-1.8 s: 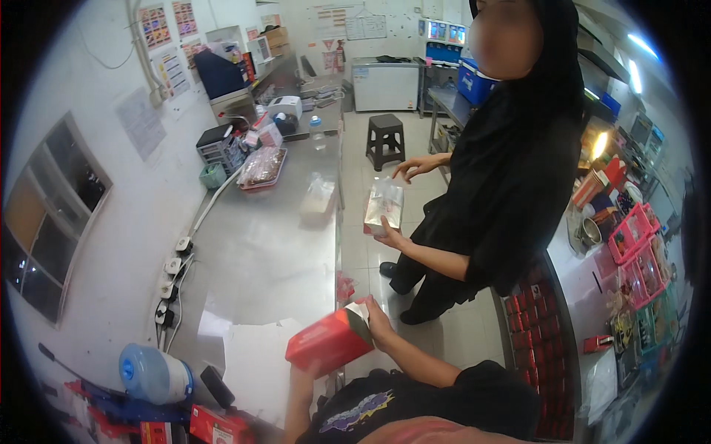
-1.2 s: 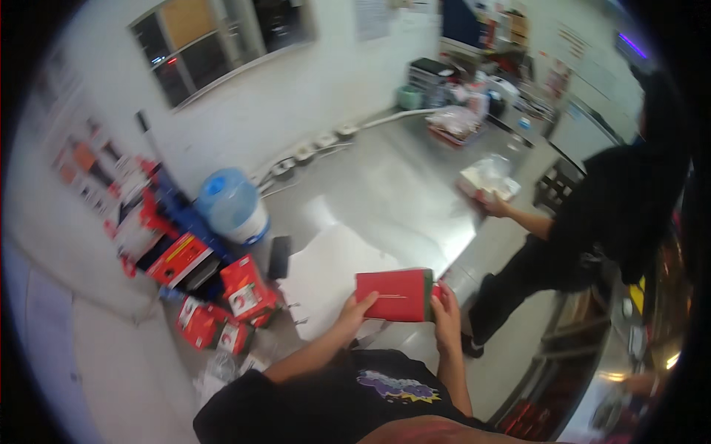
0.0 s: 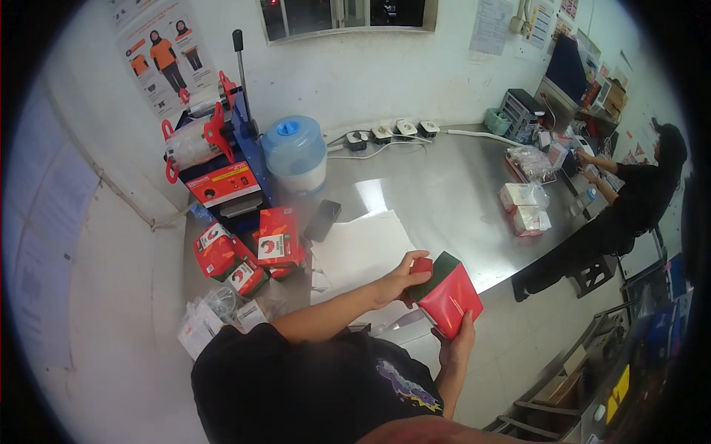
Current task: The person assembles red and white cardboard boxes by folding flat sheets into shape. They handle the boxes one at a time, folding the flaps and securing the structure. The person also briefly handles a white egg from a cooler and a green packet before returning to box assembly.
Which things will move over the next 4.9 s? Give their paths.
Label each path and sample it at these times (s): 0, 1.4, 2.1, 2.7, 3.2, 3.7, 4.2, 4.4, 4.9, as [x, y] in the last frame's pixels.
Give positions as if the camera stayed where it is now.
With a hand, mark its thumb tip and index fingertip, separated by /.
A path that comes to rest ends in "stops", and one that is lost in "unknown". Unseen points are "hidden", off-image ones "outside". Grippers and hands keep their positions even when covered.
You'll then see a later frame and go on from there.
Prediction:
red cardboard food box: [447, 294] [429, 320] [377, 365] [349, 385] [439, 407] [470, 421] [400, 418] [398, 411] [436, 419]
left hand: [429, 273]/[430, 258] [412, 310]/[416, 296] [361, 346]/[372, 345] [339, 357]/[351, 369] [421, 397]/[430, 389] [458, 413]/[464, 399] [383, 424]/[379, 407] [381, 414]/[380, 405] [419, 414]/[427, 395]
right hand: [472, 311]/[457, 304] [434, 349]/[459, 322] [396, 378]/[407, 363] [380, 395]/[392, 376] [437, 416]/[461, 406] [468, 433]/[490, 420] [408, 425]/[420, 410] [405, 422]/[416, 408] [425, 431]/[431, 425]

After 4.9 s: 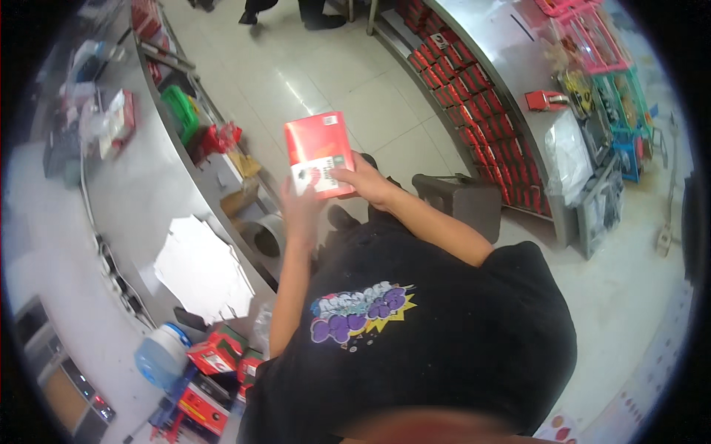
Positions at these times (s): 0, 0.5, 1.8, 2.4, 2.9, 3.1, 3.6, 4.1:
red cardboard food box: [320, 155] [360, 104] hidden hidden hidden hidden hidden hidden
stack of flat white cardboard sheets: [203, 270] [203, 270] [203, 270] [204, 266] [220, 259] [216, 261] [214, 262] [197, 258]
left hand: [312, 185]/[295, 175] [353, 118]/[338, 117] [353, 168]/[346, 168] [242, 287]/[240, 304] [242, 286]/[247, 287] [238, 283]/[238, 290] [238, 294]/[239, 303] [232, 358]/[235, 357]
right hand: [331, 172]/[335, 153] [397, 188]/[408, 173] [411, 175]/[412, 170] [186, 213]/[174, 198] [212, 215]/[210, 196] [209, 223]/[215, 206] [217, 217]/[209, 201] [210, 349]/[215, 335]

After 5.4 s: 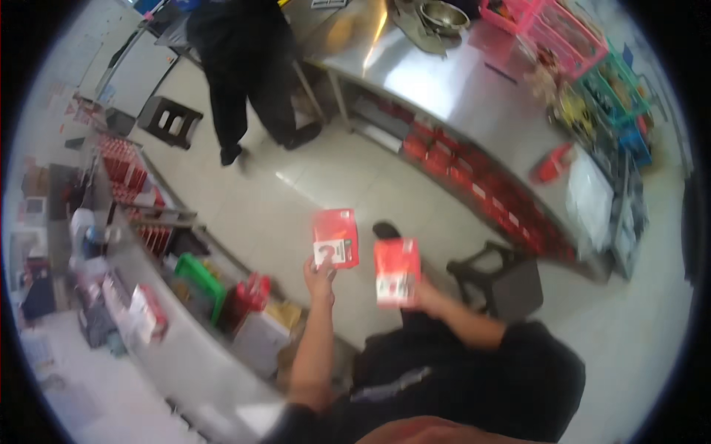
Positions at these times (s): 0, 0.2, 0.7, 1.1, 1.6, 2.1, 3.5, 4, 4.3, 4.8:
red cardboard food box: [397, 272] [411, 265] [417, 274] [405, 201] [386, 127] [383, 126] hidden hidden hidden hidden
red cardboard food box: [334, 239] [359, 149] [397, 131] [392, 131] [392, 131] hidden hidden hidden hidden hidden
red cardboard food box: hidden hidden hidden hidden hidden hidden outside outside [288, 423] [303, 395]
left hand: [327, 265]/[313, 263] [353, 169]/[343, 167] [393, 143]/[384, 138] [380, 173]/[379, 174] [386, 134]/[375, 130] [379, 164]/[359, 161] outside outside [295, 441]/[273, 424] [303, 416]/[291, 385]
right hand: [400, 282]/[395, 275] [415, 284]/[422, 273] [420, 282]/[428, 275] [409, 218]/[416, 214] [381, 256]/[391, 252] [391, 268]/[396, 264] outside outside outside/[273, 417] [335, 443]/[350, 397]

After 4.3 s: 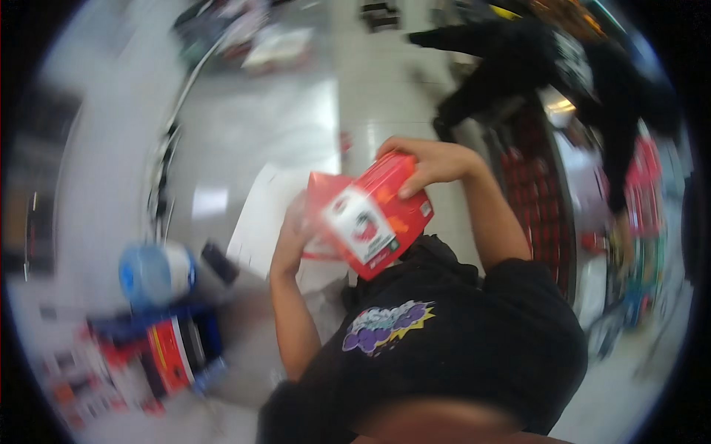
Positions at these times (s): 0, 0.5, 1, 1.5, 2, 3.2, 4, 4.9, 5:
red cardboard food box: [375, 215] [405, 209] [459, 202] [457, 161] [519, 138] hidden hidden hidden hidden
red cardboard food box: [324, 205] [383, 189] [438, 175] [451, 142] [503, 142] hidden hidden hidden hidden
stack of flat white cardboard sheets: [272, 216] [272, 216] [272, 216] [272, 216] [272, 216] [272, 216] [276, 241] [243, 224] [242, 228]
left hand: [315, 225]/[303, 197] [394, 188]/[398, 165] [445, 158]/[452, 161] [454, 152]/[453, 147] [513, 134]/[513, 136] [384, 220]/[380, 224] [273, 270]/[261, 280] [245, 279]/[226, 279] [251, 284]/[229, 283]
right hand: [396, 200]/[374, 161] [455, 200]/[485, 184] [460, 212]/[478, 212] [456, 169]/[478, 174] [506, 143]/[515, 153] [461, 230]/[464, 226] [331, 208]/[340, 209] [308, 200]/[300, 184] [308, 198]/[300, 179]

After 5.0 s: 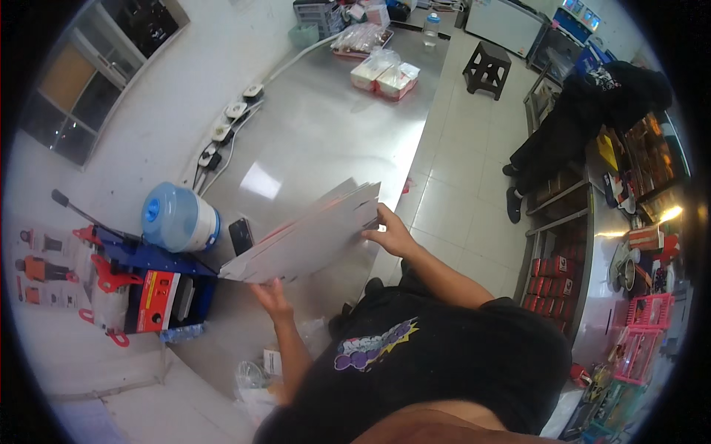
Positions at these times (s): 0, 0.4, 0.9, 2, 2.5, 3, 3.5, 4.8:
stack of flat white cardboard sheets: [308, 236] [305, 237] [302, 232] [308, 249] [311, 246] [310, 249] [314, 262] [318, 260]
left hand: [273, 280]/[252, 268] [278, 279]/[259, 266] [273, 266]/[258, 259] [255, 286]/[264, 278] [261, 286]/[270, 279] [268, 295]/[271, 284] [255, 284]/[273, 267] [258, 230]/[269, 228]
right hand: [364, 232]/[365, 211] [360, 235]/[358, 213] [356, 218]/[359, 205] [390, 204]/[392, 198] [369, 204]/[374, 189] [374, 215]/[382, 204] [359, 214]/[361, 207] [362, 226]/[364, 209]

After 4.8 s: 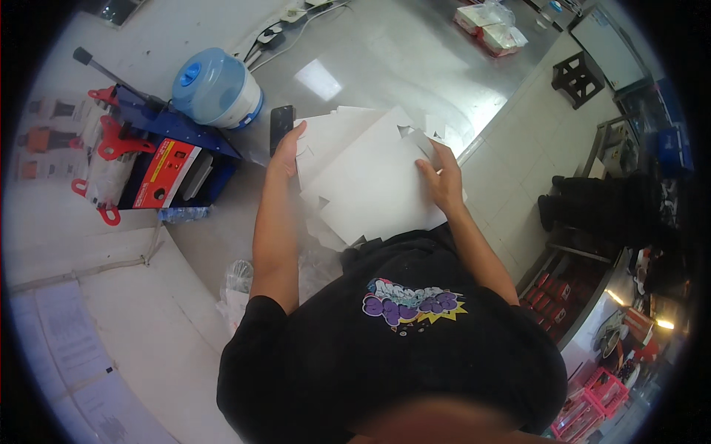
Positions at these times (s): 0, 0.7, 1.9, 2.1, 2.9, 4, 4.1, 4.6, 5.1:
stack of flat white cardboard sheets: [364, 175] [361, 159] [361, 174] [360, 172] [361, 165] [393, 173] [389, 173] [355, 147] [363, 145]
left hand: [305, 123]/[317, 125] [276, 154]/[283, 148] [276, 171]/[285, 162] [269, 168]/[276, 158] [256, 158]/[279, 143] [343, 156]/[336, 156] [342, 156]/[338, 156] [287, 158]/[280, 141] [310, 162]/[290, 142]
right hand: [421, 160]/[430, 143] [414, 138]/[421, 127] [422, 162]/[427, 146] [436, 168]/[436, 147] [422, 141]/[422, 128] [431, 169]/[437, 166] [427, 168]/[429, 163] [422, 162]/[420, 150] [422, 151]/[418, 135]

